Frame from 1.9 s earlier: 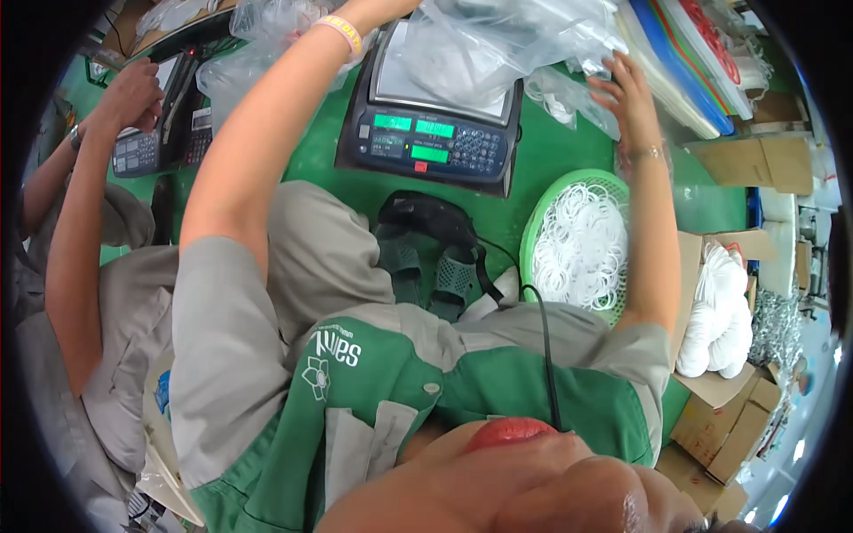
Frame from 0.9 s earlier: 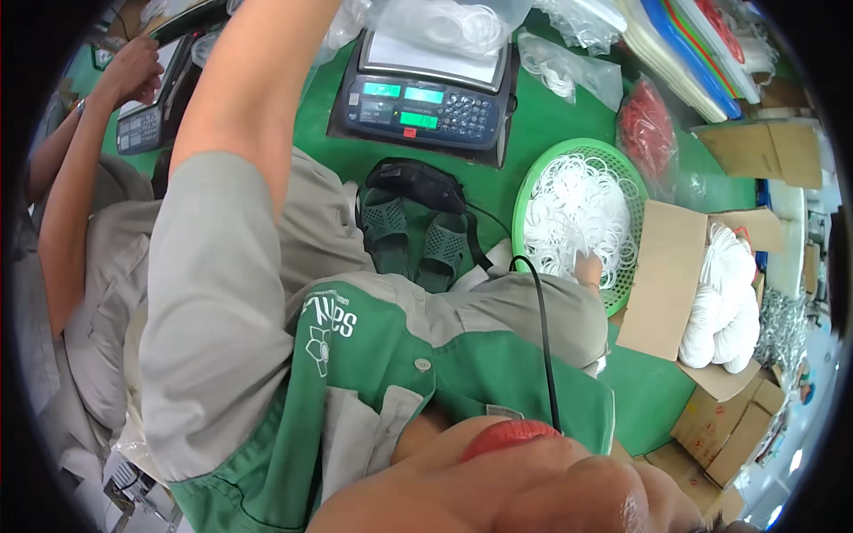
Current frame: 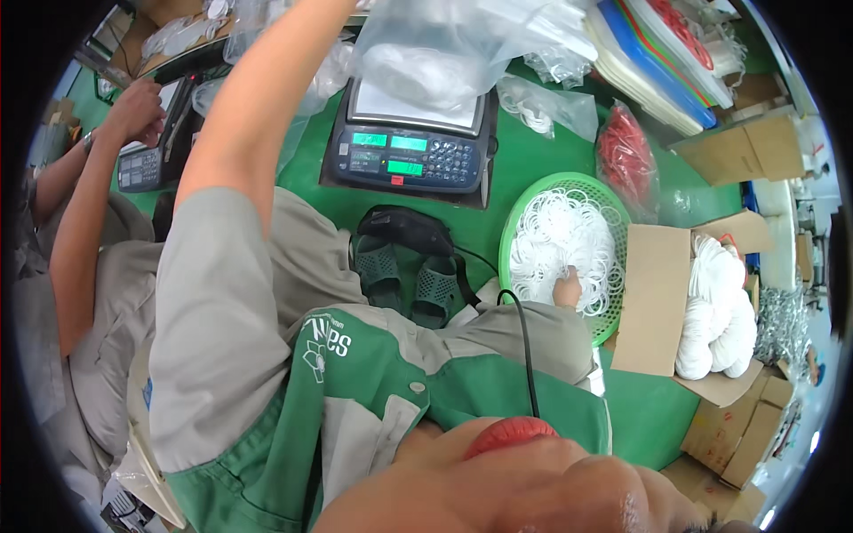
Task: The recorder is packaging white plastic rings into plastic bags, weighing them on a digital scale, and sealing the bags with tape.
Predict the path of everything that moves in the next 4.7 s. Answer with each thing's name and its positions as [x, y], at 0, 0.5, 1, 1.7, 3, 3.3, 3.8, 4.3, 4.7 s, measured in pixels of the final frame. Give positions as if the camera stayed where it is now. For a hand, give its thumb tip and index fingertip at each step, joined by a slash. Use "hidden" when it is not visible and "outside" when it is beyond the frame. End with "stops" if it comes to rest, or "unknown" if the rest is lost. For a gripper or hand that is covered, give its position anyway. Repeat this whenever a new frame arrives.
clear plastic bag of white rings: [429, 53] [426, 74] [411, 81] [405, 61] [421, 92] [409, 90] [396, 67] [400, 47] [404, 63]
few white rings: hidden hidden hidden hidden hidden [540, 277] [429, 66] hidden hidden
small stack of white rings: hidden hidden hidden hidden hidden hidden hidden [448, 46] [474, 58]
left hand: outside [390, 18]/outside [345, 54]/[331, 16] [387, 58]/[381, 15] [313, 48]/[304, 7] [315, 57]/[319, 27] [366, 71]/[383, 32] [386, 53]/[395, 15] [400, 52]/[404, 14]
right hand: [559, 280]/[565, 267] [536, 292]/[549, 272] [615, 272]/[625, 264] [447, 37]/[447, 11] [530, 285]/[546, 263] [538, 286]/[551, 264] [455, 66]/[440, 58] [453, 44]/[454, 40] [472, 50]/[478, 46]

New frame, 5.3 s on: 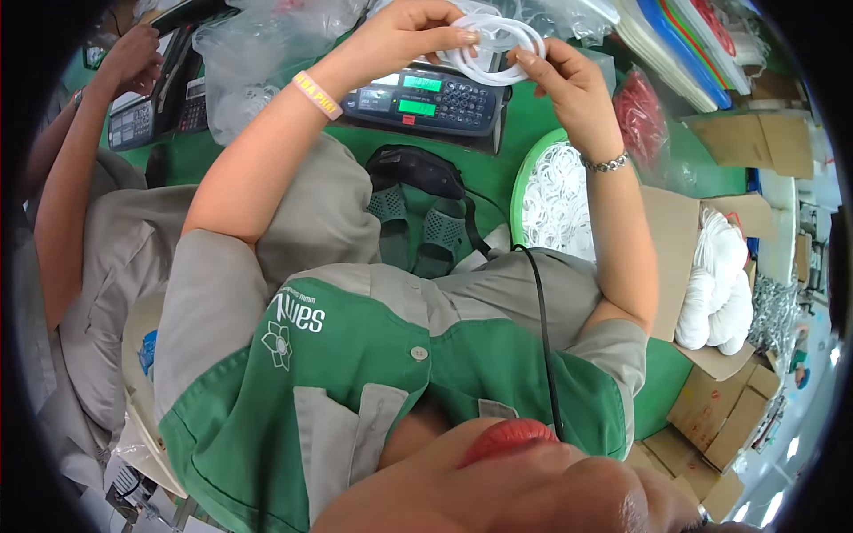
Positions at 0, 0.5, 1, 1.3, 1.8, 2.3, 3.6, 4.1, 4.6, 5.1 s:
clear plastic bag of white rings: [460, 16] [460, 16] [456, 10] outside outside outside stops
small stack of white rings: [493, 49] [504, 60] [560, 90] [575, 93] [564, 91] hidden hidden hidden hidden hidden
clear plastic bag: hidden hidden hidden hidden hidden hidden [551, 341] [636, 282] [574, 207] [466, 118]
left hand: [471, 36]/[475, 44] [488, 49]/[493, 48] outside unknown
right hand: [519, 55]/[514, 56] [524, 63]/[511, 61] [563, 88]/[563, 95] [579, 93]/[578, 97] [568, 93]/[569, 95] [577, 177]/[580, 162] [531, 344]/[530, 339] [679, 313]/[662, 313] [722, 268]/[702, 258] [642, 143]/[631, 134]

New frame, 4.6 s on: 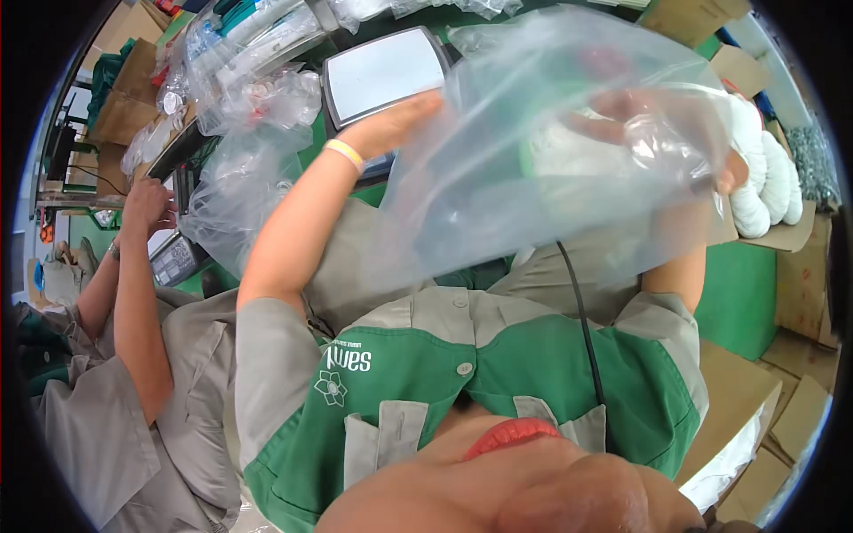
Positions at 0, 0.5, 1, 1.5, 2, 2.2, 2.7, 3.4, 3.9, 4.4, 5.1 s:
clear plastic bag: [546, 153] [433, 133] [442, 121] [476, 136] [432, 160] [397, 167] [422, 147] [426, 152] [443, 133] [433, 139] [445, 130]
left hand: [436, 110]/[444, 93] [376, 58]/[386, 64] [357, 63]/[346, 60] [388, 98]/[391, 95] [346, 93]/[358, 75] [300, 65]/[305, 56] [351, 59]/[356, 53] [358, 68]/[369, 64] [383, 74]/[381, 48] [347, 79]/[351, 55] [367, 96]/[380, 64]
right hand: [688, 116]/[663, 119] [583, 66]/[574, 65] [533, 115]/[535, 87] [544, 78]/[538, 88] [611, 188]/[620, 180] [599, 184]/[620, 181] [602, 150]/[615, 138] [573, 134]/[587, 132] [550, 184]/[560, 159] [566, 158]/[581, 148] [547, 170]/[558, 150]

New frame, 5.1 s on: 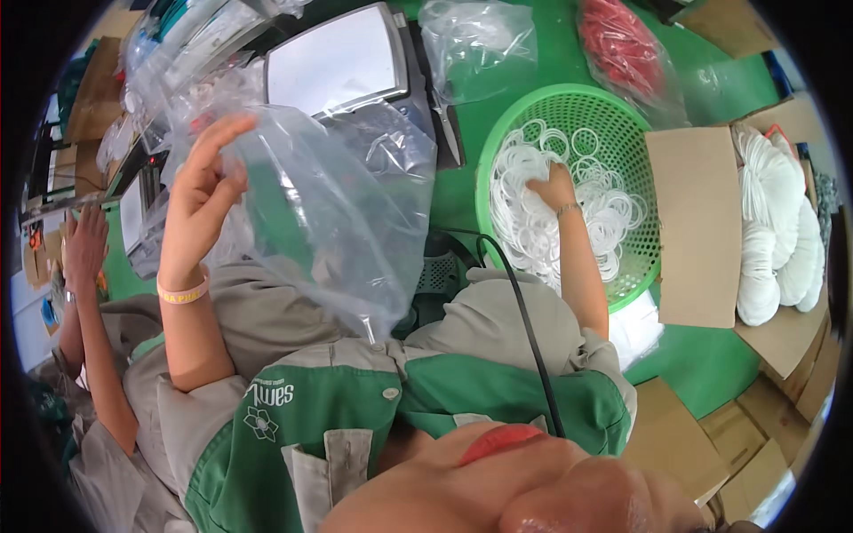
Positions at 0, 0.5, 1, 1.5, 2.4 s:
clear plastic bag: [340, 207] [320, 225] [411, 153] [392, 194] [355, 144]
large handful of white rings: [536, 180] [561, 174] [673, 162] [433, 171] hidden
left hand: [233, 182]/[243, 128] [259, 185]/[277, 109] [425, 88]/[433, 34] [403, 132]/[411, 44] [269, 122]/[279, 64]
right hand: [523, 188]/[543, 162] [559, 181]/[574, 165] [674, 170]/[698, 143] [451, 175]/[450, 153] [535, 234]/[568, 191]

